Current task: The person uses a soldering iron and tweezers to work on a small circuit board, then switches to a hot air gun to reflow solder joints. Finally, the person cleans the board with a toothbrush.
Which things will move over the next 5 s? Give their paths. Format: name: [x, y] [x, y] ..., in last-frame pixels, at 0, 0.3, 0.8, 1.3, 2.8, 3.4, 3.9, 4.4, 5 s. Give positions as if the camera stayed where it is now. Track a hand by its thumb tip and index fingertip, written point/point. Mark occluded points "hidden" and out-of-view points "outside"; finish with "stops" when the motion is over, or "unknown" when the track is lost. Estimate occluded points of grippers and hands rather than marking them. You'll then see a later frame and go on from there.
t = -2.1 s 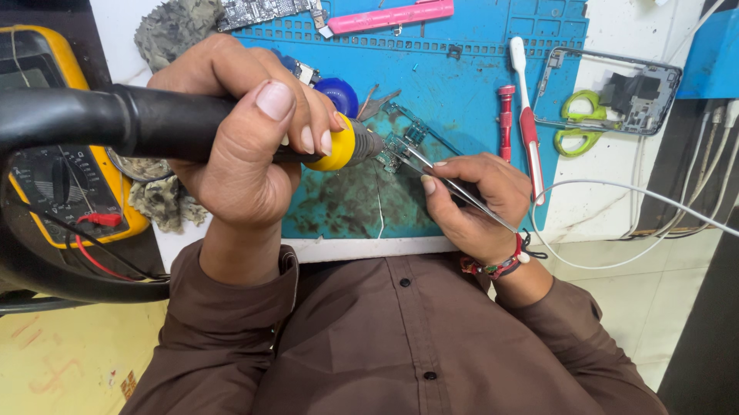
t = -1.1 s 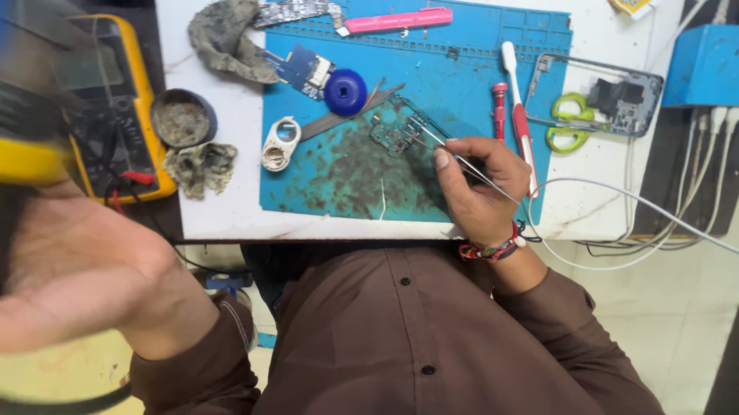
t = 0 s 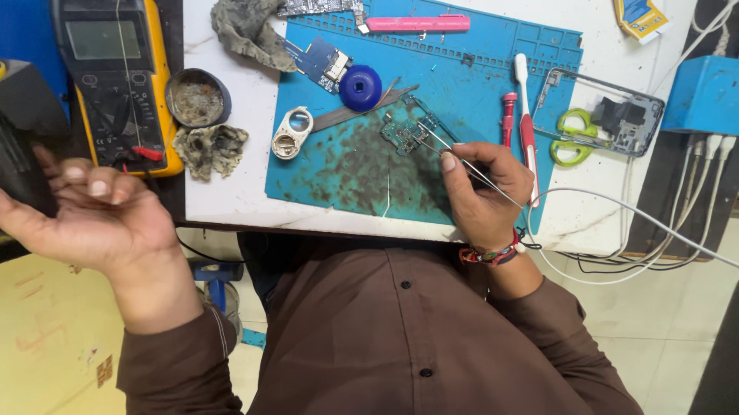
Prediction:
black and yellow hot air gun: [23, 167] [45, 168] hidden hidden hidden hidden hidden hidden hidden
white magnifying loupe: [291, 133] [291, 133] [335, 145] [387, 137] [390, 143] [392, 140] stops
left hand: outside/[69, 174] [281, 178]/[246, 155] [342, 160]/[322, 119] [392, 152]/[385, 114] [399, 157]/[391, 123] stops
right hand: [451, 156]/[460, 150] [454, 155]/[463, 147] [452, 156]/[462, 142] [447, 157]/[457, 148] [439, 164]/[451, 157] [438, 160]/[449, 155] [435, 160]/[448, 152] [435, 162]/[448, 154] [444, 153]/[455, 145]

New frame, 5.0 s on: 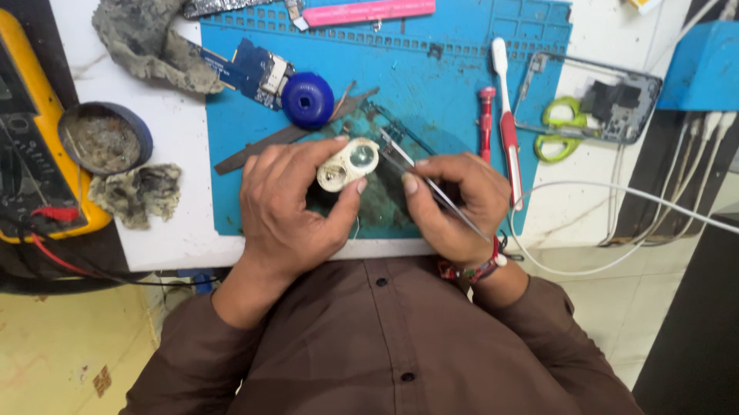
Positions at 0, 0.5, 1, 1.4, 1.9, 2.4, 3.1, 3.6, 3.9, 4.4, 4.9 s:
metal tweezers: [432, 188] [470, 181] [450, 103] stops
small green circuit board: [385, 133] [385, 133] [385, 133] [367, 154] [358, 159] [343, 158] [350, 164] [359, 150] [353, 146] [339, 151] [363, 167]
white magnifying loupe: [348, 165] [262, 161] [208, 167] stops
red and white toothbrush: [508, 122] [508, 122] [508, 122] [508, 122] [494, 127] [471, 138] [414, 171] [429, 158] [428, 167] [387, 154] [462, 145]
left hand: [357, 182]/[342, 147] [276, 179]/[240, 140] [364, 208]/[318, 158] [360, 177]/[333, 123] [383, 243]/[376, 218] [364, 254]/[354, 238] [372, 238]/[368, 221] [395, 248]/[379, 192] [400, 246]/[380, 187] [401, 250]/[377, 188] [358, 235]/[361, 219]
right hand: [411, 176]/[423, 168] [440, 172]/[460, 142] outside outside [481, 158]/[498, 151] [475, 185]/[476, 168] [404, 194]/[390, 177] [430, 187]/[424, 172] [409, 188]/[401, 172] [386, 184]/[379, 167] [459, 175]/[463, 160]

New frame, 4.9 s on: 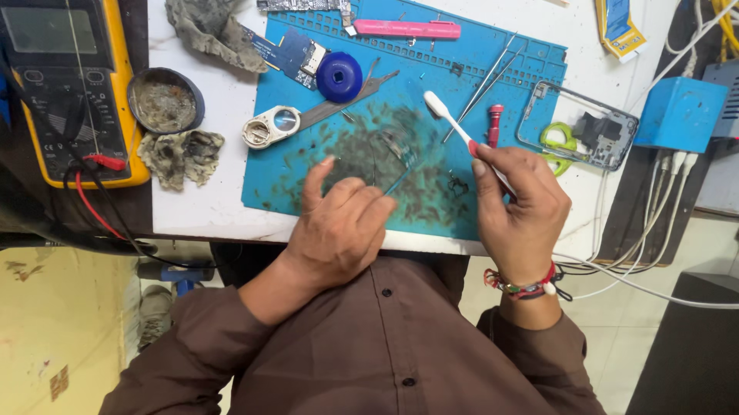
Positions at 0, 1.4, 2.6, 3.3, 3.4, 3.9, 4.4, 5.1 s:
metal tweezers: [483, 85] [483, 85] [373, 219] [326, 133] [326, 133] [330, 132] [331, 134] [337, 153]
red and white toothbrush: [476, 149] [468, 133] [504, 163] [456, 171] [442, 169] [451, 167] [446, 163] [448, 180]
left hand: [381, 215]/[387, 199] [421, 214]/[381, 159] [381, 224]/[385, 208] [361, 134]/[352, 128] [362, 134]/[353, 128] [363, 136]/[356, 129] [360, 138]/[354, 130] [370, 142]/[361, 138]
right hand: [478, 161]/[483, 146] [448, 140]/[473, 127] [487, 200]/[487, 182] [440, 172]/[440, 154] [438, 177]/[431, 159] [440, 174]/[428, 159] [437, 176]/[425, 160] [431, 176]/[420, 161]

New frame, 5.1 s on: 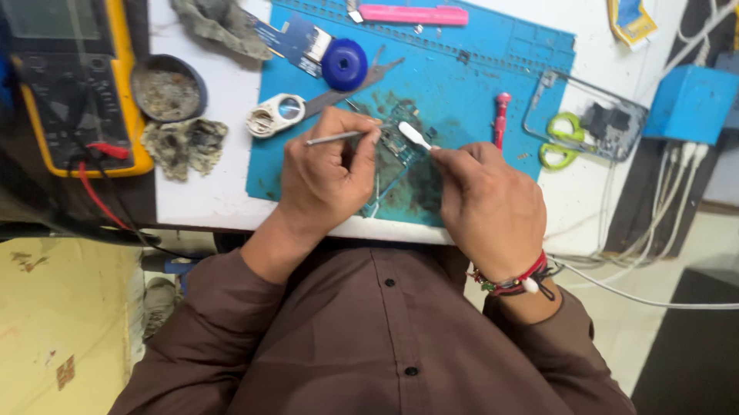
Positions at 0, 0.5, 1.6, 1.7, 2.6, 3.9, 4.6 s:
metal tweezers: [343, 136] [337, 125] [333, 125] [336, 124] [336, 125] [332, 129] [343, 131]
red and white toothbrush: [455, 165] [498, 163] [463, 156] [456, 167] [458, 167] [491, 145] [453, 162]
right hand: [438, 162]/[427, 146] [489, 157]/[490, 146] [436, 157]/[423, 138] [436, 157]/[422, 138] [436, 160]/[420, 140] [458, 146]/[446, 122] [447, 146]/[431, 118]

